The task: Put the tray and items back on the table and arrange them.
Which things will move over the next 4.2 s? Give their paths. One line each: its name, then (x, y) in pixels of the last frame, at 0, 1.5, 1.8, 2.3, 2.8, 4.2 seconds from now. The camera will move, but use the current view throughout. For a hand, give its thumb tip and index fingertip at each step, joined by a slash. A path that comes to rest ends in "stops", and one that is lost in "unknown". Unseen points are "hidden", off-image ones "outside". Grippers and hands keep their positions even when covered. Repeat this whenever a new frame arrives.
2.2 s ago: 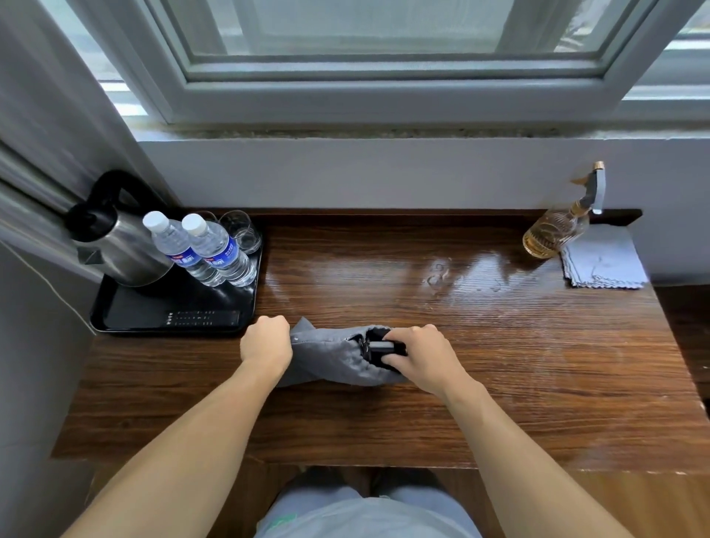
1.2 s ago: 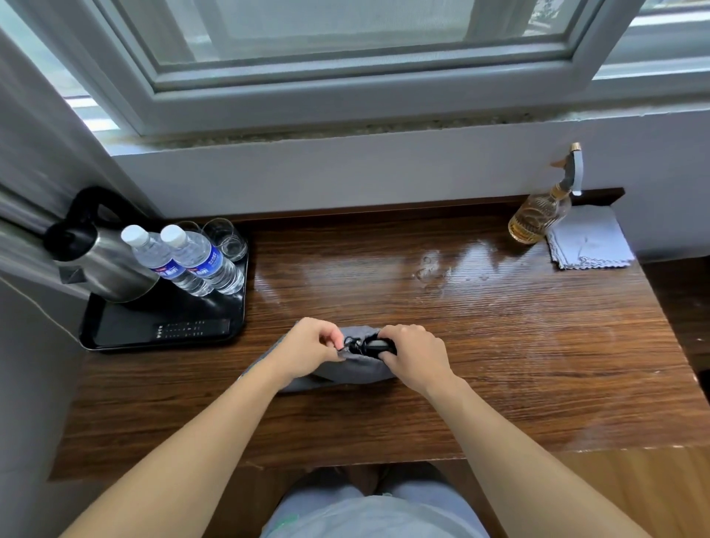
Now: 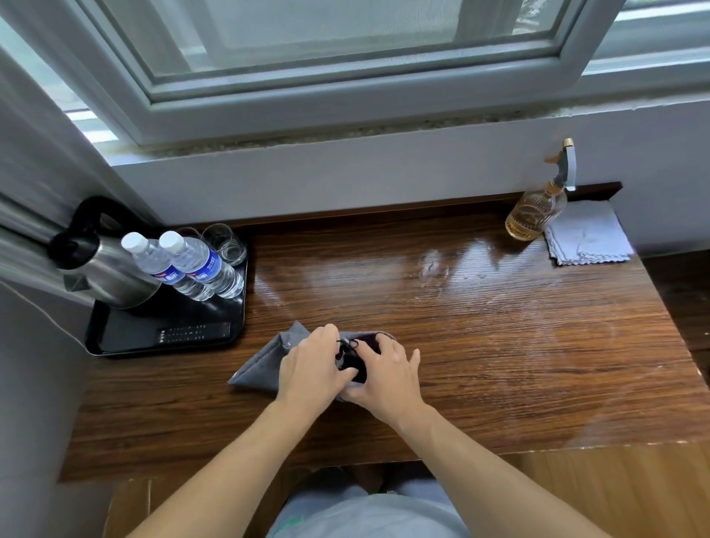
gray drawstring pouch: (272, 365) (316, 368) (309, 361) (338, 371) (330, 370) (316, 359)
black hair dryer: (353, 357) (352, 354) (349, 351) (350, 352) (368, 353) (367, 366)
left hand: (353, 359)/(339, 343) (322, 318)/(322, 333) (329, 306)/(328, 323) (338, 357)/(349, 340) (329, 337)/(319, 346) (279, 372)/(293, 328)
right hand: (337, 384)/(352, 345) (359, 365)/(362, 351) (345, 366)/(349, 350) (356, 359)/(357, 340) (378, 365)/(377, 348) (376, 380)/(379, 356)

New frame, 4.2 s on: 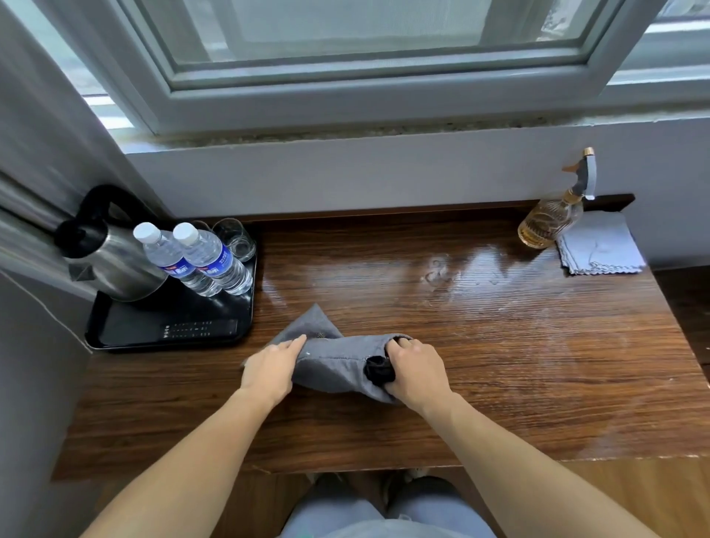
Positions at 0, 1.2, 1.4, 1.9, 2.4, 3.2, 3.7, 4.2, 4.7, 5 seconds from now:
gray drawstring pouch: (327, 361) (282, 353) (280, 351) (274, 349) (317, 379) (330, 372) (274, 350) (271, 350) (269, 354) (261, 357)
black hair dryer: (379, 369) (392, 354) (391, 356) (392, 360) (388, 362) (410, 364) (404, 361) (406, 366) (438, 367) (421, 370)
left hand: (288, 372)/(303, 328) (345, 349)/(344, 330) (340, 346)/(344, 332) (357, 363)/(347, 337) (323, 367)/(319, 372) (325, 342)/(323, 373) (349, 351)/(350, 351) (354, 371)/(351, 348) (326, 359)/(334, 341) (324, 337)/(330, 340)
right hand: (389, 384)/(391, 359) (407, 376)/(407, 331) (409, 377)/(408, 332) (408, 379)/(409, 334) (411, 383)/(410, 336) (430, 387)/(428, 342) (426, 381)/(422, 334) (429, 389)/(422, 344) (460, 389)/(450, 344) (442, 392)/(431, 345)

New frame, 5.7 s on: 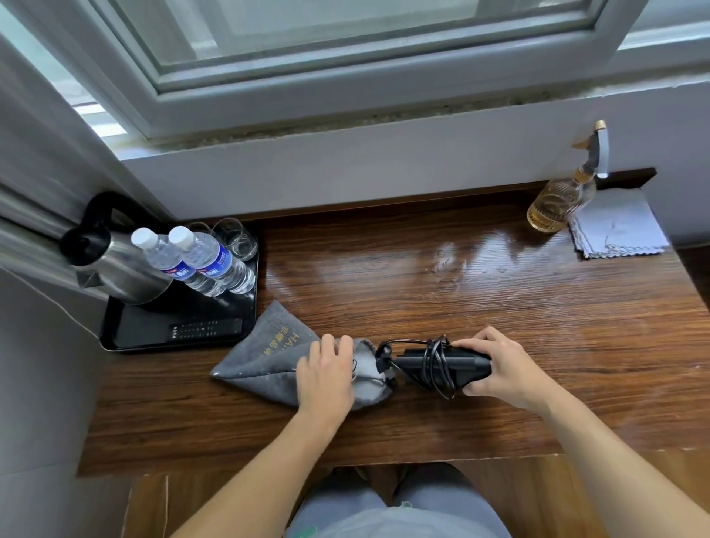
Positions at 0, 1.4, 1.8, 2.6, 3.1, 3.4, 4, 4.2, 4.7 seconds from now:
gray drawstring pouch: (288, 359) (319, 388) (317, 390) (326, 396) (290, 350) (290, 353) (325, 380) (311, 378) (313, 367)
black hair dryer: (439, 367) (430, 358) (434, 360) (437, 365) (444, 367) (444, 370) (403, 382) (389, 363) (395, 357)
left hand: (343, 376)/(346, 345) (322, 359)/(340, 353) (326, 372)/(326, 376) (326, 371)/(354, 365) (350, 398)/(370, 385) (333, 382)/(336, 381) (319, 365)/(316, 367) (323, 353)/(312, 360) (298, 347)/(315, 333)
right hand: (462, 389)/(451, 342) (454, 378)/(446, 332) (456, 380)/(448, 332) (458, 386)/(450, 338) (466, 390)/(458, 342) (466, 392)/(458, 342) (433, 403)/(415, 355) (414, 386)/(404, 338) (411, 380)/(414, 343)

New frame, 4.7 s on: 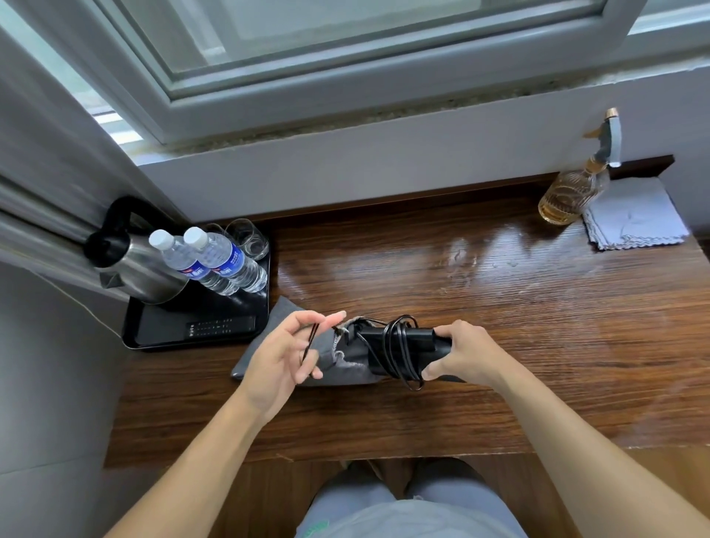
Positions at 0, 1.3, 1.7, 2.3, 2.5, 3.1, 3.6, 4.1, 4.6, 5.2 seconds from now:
gray drawstring pouch: (324, 361) (238, 360) (274, 419) (274, 349) (270, 351) (303, 394) (336, 361) (338, 375) (340, 375) (328, 376)
black hair dryer: (405, 352) (335, 383) (316, 398) (333, 380) (336, 375) (297, 354) (310, 332) (325, 338) (318, 334) (326, 328)
left hand: (309, 341)/(325, 327) (328, 368)/(334, 343) (317, 378)/(324, 356) (351, 407)/(325, 346) (354, 397)/(323, 352) (309, 362)/(283, 330) (322, 339)/(289, 325) (339, 338)/(303, 320) (330, 332)/(292, 317) (342, 330)/(300, 315)
right hand: (421, 374)/(424, 337) (326, 405)/(352, 347) (321, 443)/(324, 364) (322, 384)/(337, 358) (323, 372)/(337, 358) (329, 379)/(323, 381) (353, 338)/(335, 337) (360, 352)/(363, 332) (359, 323)/(359, 322) (358, 356)/(351, 355)

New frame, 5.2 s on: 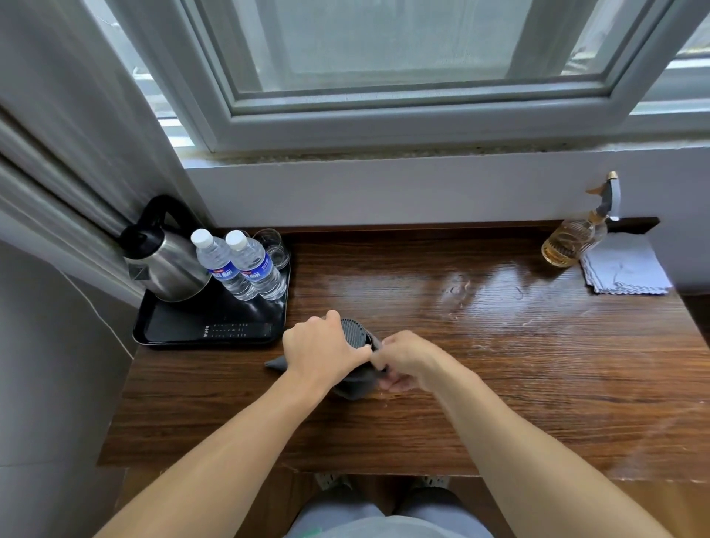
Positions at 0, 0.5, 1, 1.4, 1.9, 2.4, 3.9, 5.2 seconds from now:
gray drawstring pouch: (353, 383) (343, 370) (373, 342) (365, 317) (358, 316) (356, 311) (392, 346) (380, 333)
black hair dryer: (355, 336) (365, 338) (389, 319) (375, 282) hidden hidden hidden hidden
left hand: (371, 339)/(331, 323) (338, 304)/(341, 307) (310, 227)/(325, 222) (309, 189)/(324, 184) (308, 200)/(324, 194) (308, 207)/(324, 202) (417, 277)/(423, 279) (405, 263)/(410, 278)
right hand: (383, 366)/(375, 365) (393, 317)/(405, 336) (450, 308)/(449, 307) (461, 267)/(436, 271) (386, 259)/(399, 252) (405, 245)/(405, 251) (430, 293)/(425, 290) (437, 259)/(434, 259)

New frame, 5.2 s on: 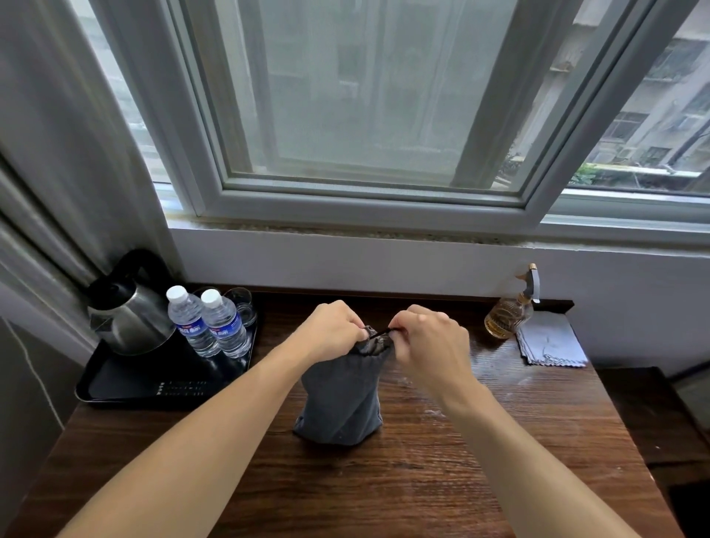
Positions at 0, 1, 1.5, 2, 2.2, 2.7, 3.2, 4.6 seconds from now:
gray drawstring pouch: (341, 394) (354, 364) (351, 391) (318, 416) (300, 403) (335, 417) (317, 396) (289, 349)
left hand: (365, 330)/(369, 344) (388, 324)/(396, 267) (400, 337)/(387, 330) (358, 366)/(351, 365) (338, 363)/(341, 364) (331, 393)/(336, 395) (260, 417)/(283, 348) (301, 365)/(289, 312)
right hand: (392, 329)/(390, 329) (367, 302)/(373, 294) (355, 301)/(363, 291) (390, 313)/(384, 297) (376, 328)/(383, 318) (342, 343)/(314, 366) (333, 362)/(318, 364) (295, 328)/(313, 323)

